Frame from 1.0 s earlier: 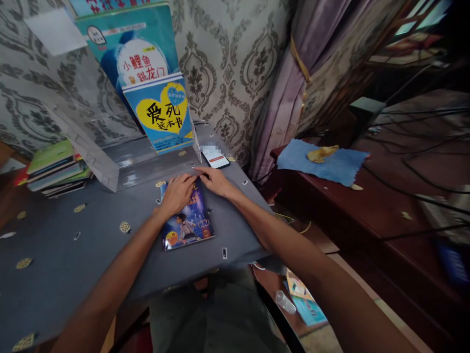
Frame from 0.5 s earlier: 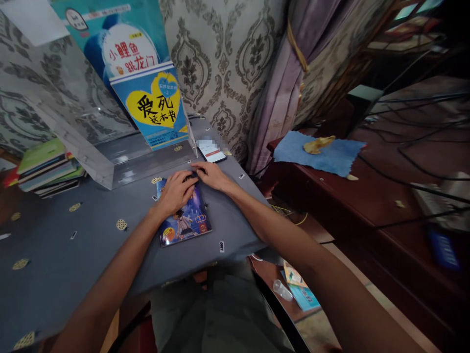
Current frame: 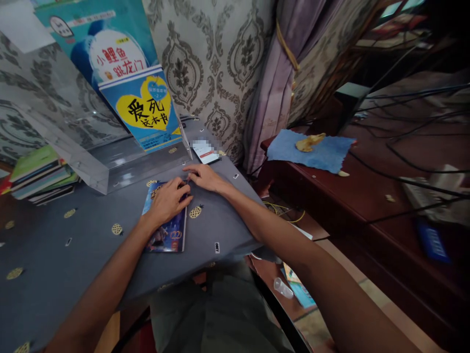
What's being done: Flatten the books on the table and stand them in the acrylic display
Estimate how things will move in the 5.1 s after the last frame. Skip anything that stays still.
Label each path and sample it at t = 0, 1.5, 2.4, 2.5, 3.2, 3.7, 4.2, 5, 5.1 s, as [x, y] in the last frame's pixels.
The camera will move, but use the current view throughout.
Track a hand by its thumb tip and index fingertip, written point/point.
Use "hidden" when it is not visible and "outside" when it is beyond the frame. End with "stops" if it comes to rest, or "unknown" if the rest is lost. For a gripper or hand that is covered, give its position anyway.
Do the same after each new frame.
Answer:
dark blue paperback with gold title: [166, 216] [152, 223] [155, 220] [157, 216] [159, 210] stops
left hand: [191, 195]/[188, 195] [179, 193]/[177, 199] [145, 258]/[156, 234] [156, 249]/[161, 229] [168, 243]/[169, 227] [160, 241]/[170, 229] [167, 243]/[169, 229] [168, 233]/[171, 221] [171, 226]/[173, 213]
right hand: [190, 175]/[180, 170] [188, 178]/[177, 175] [181, 187]/[176, 189] [179, 188]/[171, 185] [174, 197]/[170, 188] [172, 204]/[168, 197] [172, 240]/[156, 202] [174, 252]/[153, 207] [173, 251]/[153, 203]

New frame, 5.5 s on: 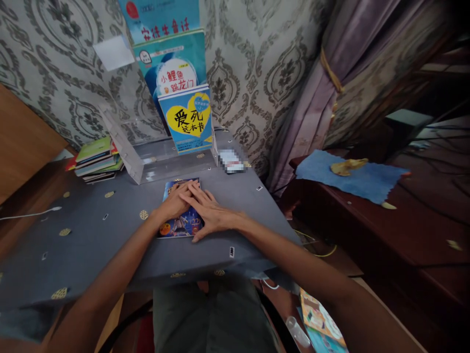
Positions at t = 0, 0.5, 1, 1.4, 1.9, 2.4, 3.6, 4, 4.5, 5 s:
left hand: [194, 199]/[200, 186] [195, 190]/[200, 179] [193, 189]/[200, 179] [192, 188]/[199, 180] [183, 187]/[188, 181] [172, 189]/[177, 183] [171, 191]/[174, 185] [167, 189]/[169, 181] [168, 189]/[171, 185] [169, 185]/[168, 183]
right hand: [191, 243]/[178, 194] [197, 237]/[179, 197] [197, 238]/[181, 200] [195, 238]/[181, 202] [191, 216]/[185, 198] [184, 197]/[188, 181] [197, 232]/[187, 199] [197, 232]/[186, 199] [196, 231]/[186, 198] [196, 229]/[188, 191]

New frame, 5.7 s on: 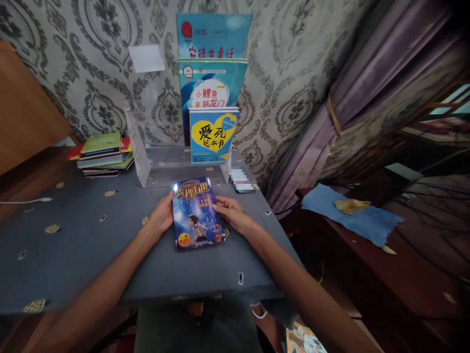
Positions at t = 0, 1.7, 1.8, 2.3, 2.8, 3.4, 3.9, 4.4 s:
dark blue paperback with gold title: [197, 213] [192, 217] [192, 220] [194, 224] [194, 211] [200, 188] [197, 189] [196, 183]
right hand: [210, 207]/[206, 200] [206, 212]/[202, 208] [206, 212]/[203, 208] [204, 212]/[205, 208] [214, 207]/[207, 200] [221, 192]/[212, 178] [216, 192]/[213, 178] [215, 187]/[213, 173]

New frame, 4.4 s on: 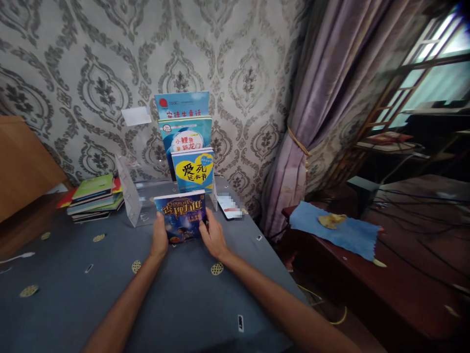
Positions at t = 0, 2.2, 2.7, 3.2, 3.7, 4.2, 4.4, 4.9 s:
dark blue paperback with gold title: [183, 218] [196, 169] [196, 156] [197, 162] [200, 165] [202, 183] [203, 184] [210, 189]
left hand: [160, 213]/[172, 213] [181, 176]/[177, 178] [180, 164]/[176, 165] [181, 170]/[179, 172] [182, 174]/[179, 175] [184, 190]/[182, 191] [185, 191]/[183, 191] [190, 195]/[189, 194]

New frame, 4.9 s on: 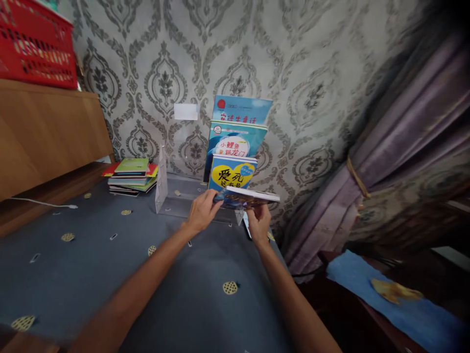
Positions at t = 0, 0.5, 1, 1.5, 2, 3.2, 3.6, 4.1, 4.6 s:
dark blue paperback with gold title: [245, 200] [240, 205] [235, 209] [232, 217] [229, 184] [225, 199] stops
left hand: [222, 200]/[220, 199] [216, 205]/[215, 203] [215, 209]/[214, 208] [210, 216]/[214, 210] [211, 188]/[209, 189] [209, 199]/[207, 200] [211, 201]/[209, 201] [211, 201]/[209, 203] [210, 201]/[207, 195]
right hand: [247, 204]/[249, 200] [242, 210]/[245, 207] [241, 213]/[243, 210] [241, 219]/[241, 210] [243, 192]/[242, 187] [242, 208]/[245, 200] [242, 207]/[243, 202] [241, 209]/[243, 206] [241, 210]/[246, 201]

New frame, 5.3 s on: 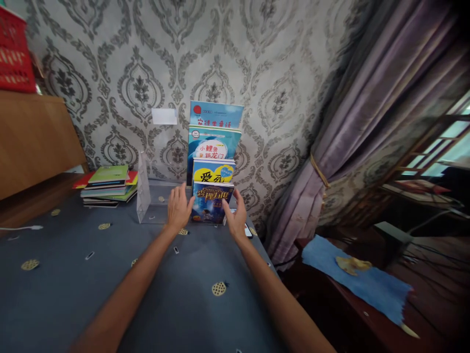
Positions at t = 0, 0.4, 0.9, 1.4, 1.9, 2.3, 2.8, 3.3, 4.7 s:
thin lime green book: [109, 174] [109, 174] [109, 174] [110, 173] [109, 176] [108, 178] [106, 183] [103, 192] [111, 242]
left hand: [193, 195]/[187, 184] [197, 193]/[193, 179] [156, 199]/[157, 190] [118, 180]/[114, 175] [119, 186]/[113, 184] [105, 190]/[111, 183] [103, 203]/[110, 194] [106, 214]/[110, 197] [106, 224]/[104, 221]
right hand: [224, 200]/[233, 189] [221, 189]/[230, 177] [222, 200]/[234, 187] [208, 240]/[214, 225] [203, 246]/[206, 231] [203, 245]/[203, 231] [201, 247]/[199, 236] [201, 249]/[198, 240] [200, 252]/[195, 247]

